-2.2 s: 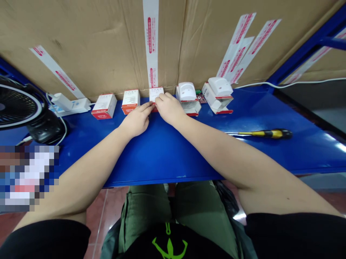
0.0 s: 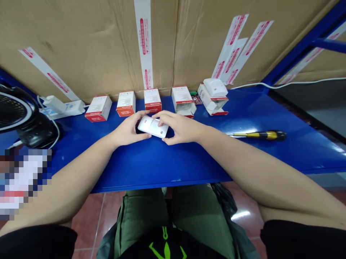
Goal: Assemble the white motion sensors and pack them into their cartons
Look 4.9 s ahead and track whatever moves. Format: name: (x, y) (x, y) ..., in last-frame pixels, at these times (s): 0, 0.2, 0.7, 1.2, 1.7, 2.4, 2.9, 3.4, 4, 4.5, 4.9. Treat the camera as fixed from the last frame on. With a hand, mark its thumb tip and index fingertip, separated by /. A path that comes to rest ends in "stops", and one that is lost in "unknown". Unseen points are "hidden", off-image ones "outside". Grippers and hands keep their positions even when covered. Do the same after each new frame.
white sensor front cover: (154, 127) (153, 129) (154, 127) (166, 111) (173, 119) (169, 120) stops
white sensor back housing: (152, 130) (153, 133) (153, 135) (147, 126) (141, 113) (158, 144) (157, 138) stops
red circuit board with battery: (196, 99) (196, 99) (196, 99) (196, 99) (196, 99) (196, 99) (197, 99) (196, 101) (204, 92) (173, 106) (171, 105)
left hand: (151, 137)/(150, 114) (152, 139)/(150, 120) (152, 141)/(151, 119) (144, 132)/(149, 119) (141, 122)/(138, 109) (156, 156)/(157, 139) (155, 151)/(158, 128) (151, 151)/(158, 131) (151, 149)/(157, 131) (154, 147)/(164, 121) (138, 114)/(150, 116)
right hand: (164, 139)/(155, 128) (160, 139)/(156, 130) (159, 136)/(162, 126) (169, 123)/(173, 107) (178, 129)/(173, 114) (171, 129)/(170, 120) (198, 98)/(198, 97) (192, 102)/(193, 100) (208, 81)/(209, 87) (181, 92)/(174, 94) (176, 104)/(176, 97)

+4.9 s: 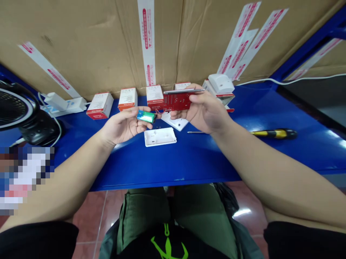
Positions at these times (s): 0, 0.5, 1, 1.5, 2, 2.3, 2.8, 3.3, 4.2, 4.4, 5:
white sensor back housing: (161, 137) (161, 137) (161, 137) (161, 137) (160, 138) (160, 136) (159, 133) (160, 129) (161, 127) stops
red circuit board with battery: (176, 101) (167, 120) (160, 127) (159, 127) (148, 128) (150, 132) (157, 131) (158, 128) (161, 126) stops
left hand: (141, 111)/(153, 113) (154, 134)/(154, 120) (156, 140)/(156, 122) (154, 139)/(155, 122) (143, 136)/(145, 125) (146, 139)/(148, 129) (153, 140)/(154, 125) (154, 137)/(155, 121) (155, 136)/(150, 124) (156, 137)/(150, 125) (156, 137)/(152, 120)
right hand: (181, 100)/(180, 93) (169, 125)/(169, 117) (166, 130)/(163, 129) (161, 135)/(162, 131) (167, 146)/(155, 117) (164, 143)/(153, 118) (160, 141)/(154, 122) (159, 135)/(159, 120) (161, 122)/(165, 116) stops

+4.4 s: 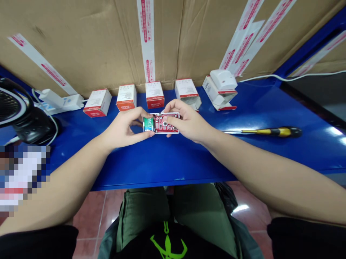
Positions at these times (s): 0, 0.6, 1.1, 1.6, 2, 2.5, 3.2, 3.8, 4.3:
white sensor front cover: hidden hidden (171, 117) (172, 116) (171, 116) (168, 115) (164, 113) stops
white sensor back housing: (162, 125) (162, 125) (159, 135) (162, 141) (162, 141) (157, 142) (157, 142) (156, 137) (157, 135)
red circuit board with battery: (162, 124) (162, 123) (159, 134) (162, 139) (162, 139) (158, 140) (158, 140) (156, 135) (157, 133)
tiny screw: hidden hidden hidden (158, 125) (158, 125) (156, 124) (162, 117) (164, 130) (163, 129)
left hand: (155, 136)/(149, 123) (155, 136)/(151, 118) (156, 138)/(147, 131) (154, 144)/(152, 135) (154, 152)/(155, 137) (149, 154)/(149, 139) (153, 152)/(158, 137) (156, 143)/(160, 134) (158, 142)/(160, 131)
right hand: (162, 121)/(166, 114) (161, 121)/(167, 115) (176, 120)/(177, 117) (175, 125)/(174, 116) (174, 124)/(170, 116) (156, 124)/(154, 124) (162, 119)/(161, 122) (166, 133)/(166, 134) (166, 131)/(164, 135)

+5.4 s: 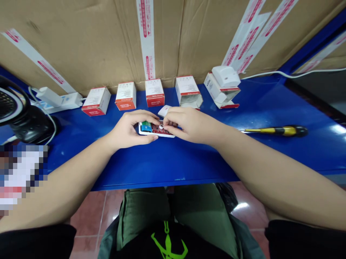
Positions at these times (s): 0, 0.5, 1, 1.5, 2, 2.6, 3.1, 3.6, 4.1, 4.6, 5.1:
white sensor back housing: (157, 131) (156, 129) (158, 133) (157, 132) (156, 130) (160, 136) stops
red circuit board with battery: (157, 129) (156, 127) (158, 131) (157, 130) (156, 128) (160, 135) stops
yellow and black screwdriver: (272, 130) (272, 130) (272, 130) (272, 130) (272, 130) (267, 131) (277, 99) (304, 13) (203, 20) (199, 31) (210, 19)
left hand: (158, 139)/(160, 127) (158, 137)/(160, 125) (159, 142)/(162, 130) (159, 141)/(161, 129) (158, 137)/(160, 126) (157, 145)/(159, 136) (158, 145)/(161, 132) (163, 147)/(167, 133) (162, 144)/(167, 132) stops
right hand: (165, 126)/(166, 131) (164, 124)/(165, 128) (168, 131)/(169, 135) (167, 129)/(166, 133) (162, 126)/(163, 130) (251, 132)/(248, 123) unknown

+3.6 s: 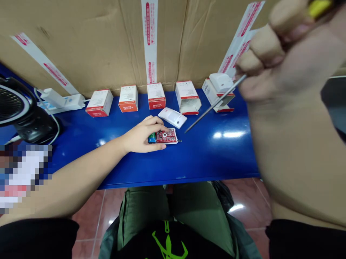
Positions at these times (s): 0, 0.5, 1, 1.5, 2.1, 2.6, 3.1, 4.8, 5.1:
yellow and black screwdriver: (281, 42) (205, 45) (202, 50) (212, 42) (229, 28) (230, 27) (213, 30) hidden (195, 48)
left hand: (165, 148)/(168, 134) (164, 144)/(169, 133) (163, 144)/(169, 135) (163, 144)/(170, 134) (165, 136)/(164, 135) (166, 136)/(164, 136) (167, 137)/(165, 134) (167, 142)/(171, 133) (168, 142)/(171, 133)
right hand: outside outside/(205, 27) outside/(201, 32) outside/(214, 42) outside/(223, 28) outside/(219, 30) unknown

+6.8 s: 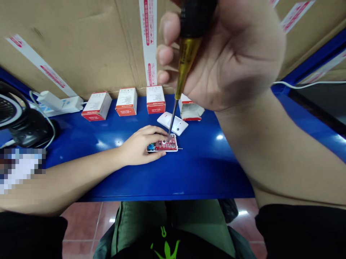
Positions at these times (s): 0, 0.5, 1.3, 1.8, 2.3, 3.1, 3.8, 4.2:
yellow and black screwdriver: (188, 54) (197, 57) (188, 57) (251, 51) (313, 44) (217, 133) (233, 131) (233, 131)
left hand: (165, 152)/(169, 141) (165, 152)/(169, 141) (165, 152)/(169, 141) (165, 152)/(169, 144) (164, 152)/(164, 145) (149, 123)/(150, 130) (157, 154)/(159, 140) (158, 153)/(152, 138)
right hand: outside/(186, 1) outside/(178, 4) (173, 10)/(183, 9) unknown

